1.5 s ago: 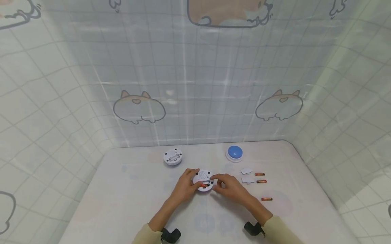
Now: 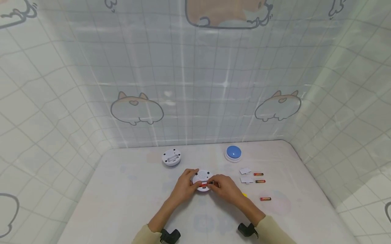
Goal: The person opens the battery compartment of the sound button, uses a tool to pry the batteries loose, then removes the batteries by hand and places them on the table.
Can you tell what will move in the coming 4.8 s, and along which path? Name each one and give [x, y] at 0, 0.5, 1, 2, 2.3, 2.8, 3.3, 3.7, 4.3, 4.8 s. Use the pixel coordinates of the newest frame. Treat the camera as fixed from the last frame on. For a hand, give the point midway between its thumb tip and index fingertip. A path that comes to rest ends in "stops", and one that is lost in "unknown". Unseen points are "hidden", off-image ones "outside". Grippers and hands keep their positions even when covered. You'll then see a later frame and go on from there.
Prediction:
white round sound button: [202, 180] [199, 178] [188, 180] [170, 183] stops
red battery: [205, 185] [214, 184] [235, 183] [263, 191] [264, 191] [264, 191] [264, 191] [264, 191] [264, 191] hidden
left hand: [195, 177] [190, 175] [178, 178] [159, 181] [158, 181] [151, 175] [169, 166] [204, 170] [220, 168] [220, 161]
right hand: [203, 187] [212, 186] [233, 187] [261, 193] [262, 193] [262, 192] [252, 178] [244, 170] [236, 159] [233, 156]

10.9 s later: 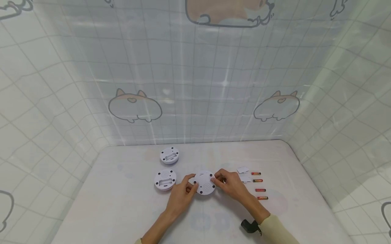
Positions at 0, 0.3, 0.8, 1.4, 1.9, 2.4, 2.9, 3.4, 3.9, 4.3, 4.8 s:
left hand: [191, 182] [192, 183] [192, 184] [190, 185] [192, 183] [192, 185] [194, 184] [192, 184] [194, 188] stops

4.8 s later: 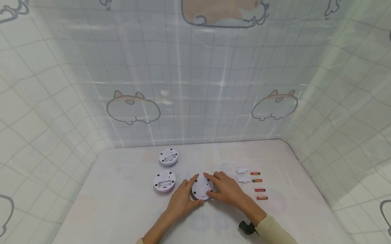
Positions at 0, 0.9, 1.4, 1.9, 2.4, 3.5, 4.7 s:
right hand: [200, 186] [200, 191] [199, 192] [199, 192] [199, 193] [198, 194] [200, 196]

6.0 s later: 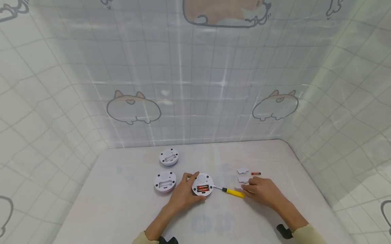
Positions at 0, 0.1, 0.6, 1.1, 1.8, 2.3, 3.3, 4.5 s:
yellow-handled screwdriver: [229, 192] [229, 192] [229, 192] [229, 192] [230, 191] [231, 187] [226, 186] [223, 185]
right hand: [239, 193] [240, 194] [243, 197] [245, 196] [233, 198] [233, 193] [224, 189] [215, 190]

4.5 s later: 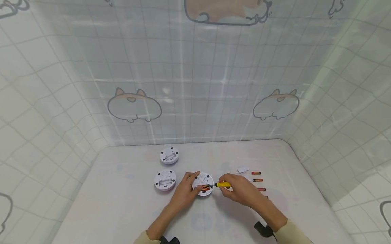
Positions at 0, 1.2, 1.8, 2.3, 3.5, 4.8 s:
right hand: [215, 189] [219, 182] [220, 182] [218, 186] [219, 187] [222, 184]

